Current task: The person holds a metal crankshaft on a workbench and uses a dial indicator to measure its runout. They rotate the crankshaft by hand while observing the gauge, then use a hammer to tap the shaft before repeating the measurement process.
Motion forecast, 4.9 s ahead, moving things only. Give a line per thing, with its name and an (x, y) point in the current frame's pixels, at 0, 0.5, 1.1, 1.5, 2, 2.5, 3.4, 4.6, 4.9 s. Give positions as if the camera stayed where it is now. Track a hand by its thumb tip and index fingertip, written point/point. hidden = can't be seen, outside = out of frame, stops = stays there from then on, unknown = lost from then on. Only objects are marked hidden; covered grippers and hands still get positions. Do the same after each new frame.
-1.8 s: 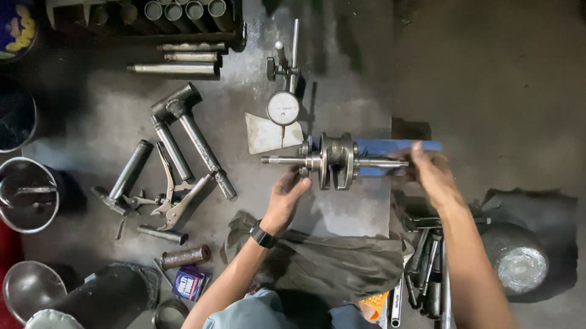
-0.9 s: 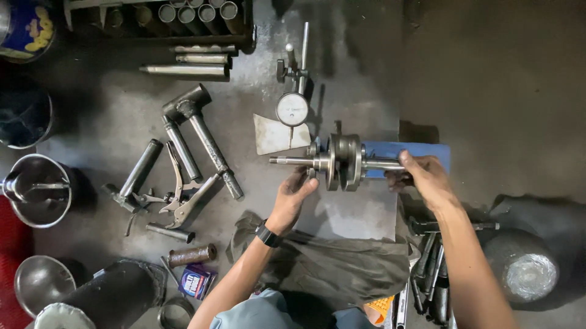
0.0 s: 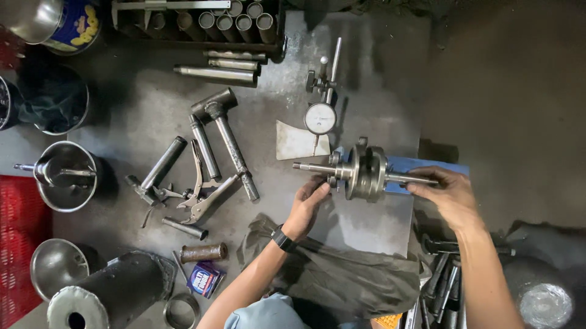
steel crankshaft with connecting rod: (365, 174) (366, 174) (363, 169) (357, 168) (366, 176) (378, 190) (384, 202) (382, 197) (382, 197)
dial indicator on magnetic stand: (322, 102) (322, 102) (322, 102) (322, 102) (322, 102) (328, 108) (328, 116) stops
left hand: (324, 187)/(327, 173) (323, 187)/(328, 174) (318, 181)/(323, 170) (315, 180)/(321, 169) (301, 176)/(304, 161) (324, 117)/(317, 75) (325, 119)/(319, 83) stops
right hand: (409, 188)/(411, 176) (414, 179)/(415, 180) (399, 175)/(395, 155) (406, 174)/(395, 157) (396, 173)/(399, 181) (465, 181)/(448, 187) (445, 194)/(454, 207) (444, 190)/(441, 205) (429, 203)/(435, 196)

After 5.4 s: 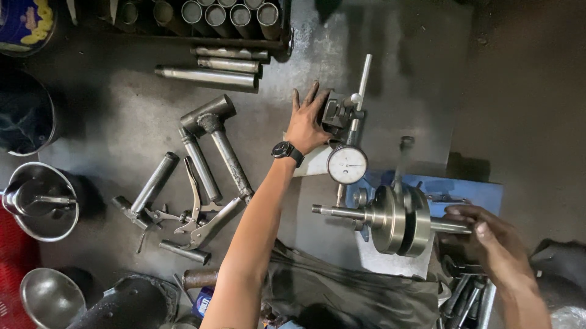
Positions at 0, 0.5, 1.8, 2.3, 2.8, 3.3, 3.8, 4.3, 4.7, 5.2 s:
right hand: (476, 221)/(455, 214) (458, 234)/(459, 221) (460, 225)/(466, 223) (460, 230)/(456, 214) (457, 229)/(458, 223) (451, 241)/(452, 215) (454, 236)/(455, 223) (463, 220)/(458, 225) (444, 239)/(448, 221) (452, 232)/(451, 229)

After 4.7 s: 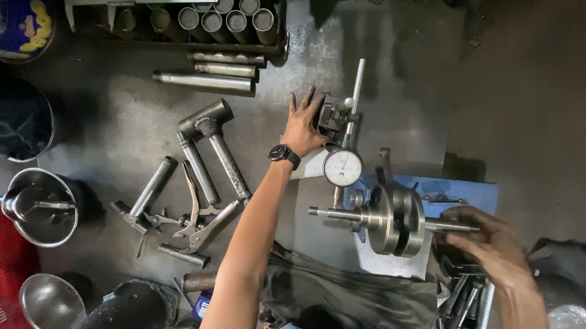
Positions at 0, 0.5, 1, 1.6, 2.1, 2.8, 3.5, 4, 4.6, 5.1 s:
steel crankshaft with connecting rod: (396, 221) (395, 221) (395, 220) (395, 222) (395, 221) (392, 211) (402, 236) outside outside outside
left hand: (331, 140)/(325, 94) (331, 138)/(324, 93) (329, 136)/(324, 95) (330, 136)/(325, 94) (332, 137)/(325, 94) (319, 137)/(309, 92) (343, 228)/(350, 230) (352, 251)/(383, 270) (386, 252)/(419, 279) (352, 213)/(367, 206)
right hand: (442, 239)/(446, 221) (450, 232)/(449, 228) (469, 223)/(450, 223) (448, 240)/(448, 207) (450, 237)/(452, 226) (464, 214)/(449, 200) (475, 249)/(474, 235) (489, 302)/(442, 246) outside/(519, 328) outside

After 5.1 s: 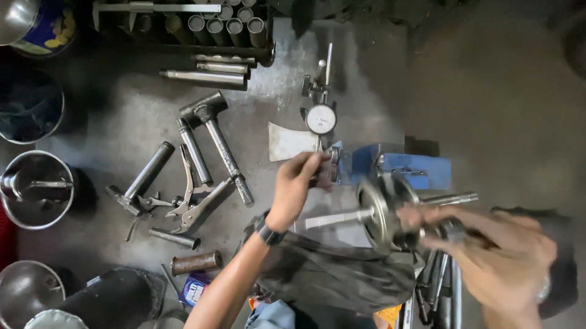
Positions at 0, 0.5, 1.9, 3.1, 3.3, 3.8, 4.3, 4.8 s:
steel crankshaft with connecting rod: (389, 213) (359, 170) (353, 173) (355, 173) stops
left hand: (317, 160)/(330, 160) (310, 174)/(318, 175) (328, 189)/(326, 176) (328, 191)/(324, 175) (328, 191)/(324, 175) (329, 192)/(324, 180) (329, 193)/(327, 178) (330, 192)/(326, 175)
right hand: (426, 233)/(428, 212) (376, 170)/(376, 158) (408, 177)/(405, 178) (410, 174)/(407, 178) (409, 177)/(407, 177) (414, 173)/(409, 172) (411, 179)/(410, 175) (421, 171)/(420, 178)

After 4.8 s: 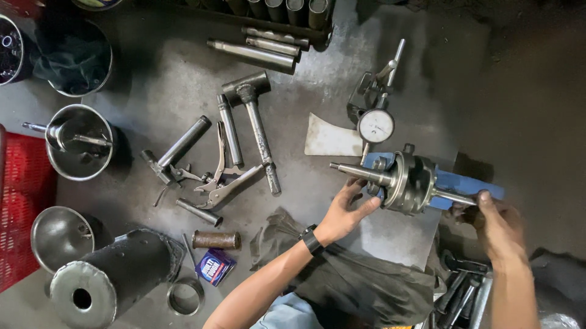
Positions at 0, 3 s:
steel crankshaft with connecting rod: (407, 184) (418, 198)
left hand: (375, 202)/(370, 180) (329, 218)/(374, 215)
right hand: (479, 195)/(473, 201) (448, 289)/(448, 249)

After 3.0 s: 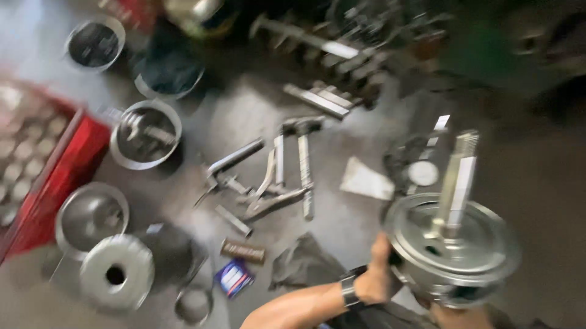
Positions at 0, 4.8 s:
right hand: outside/(470, 300) (424, 146)/(408, 135)

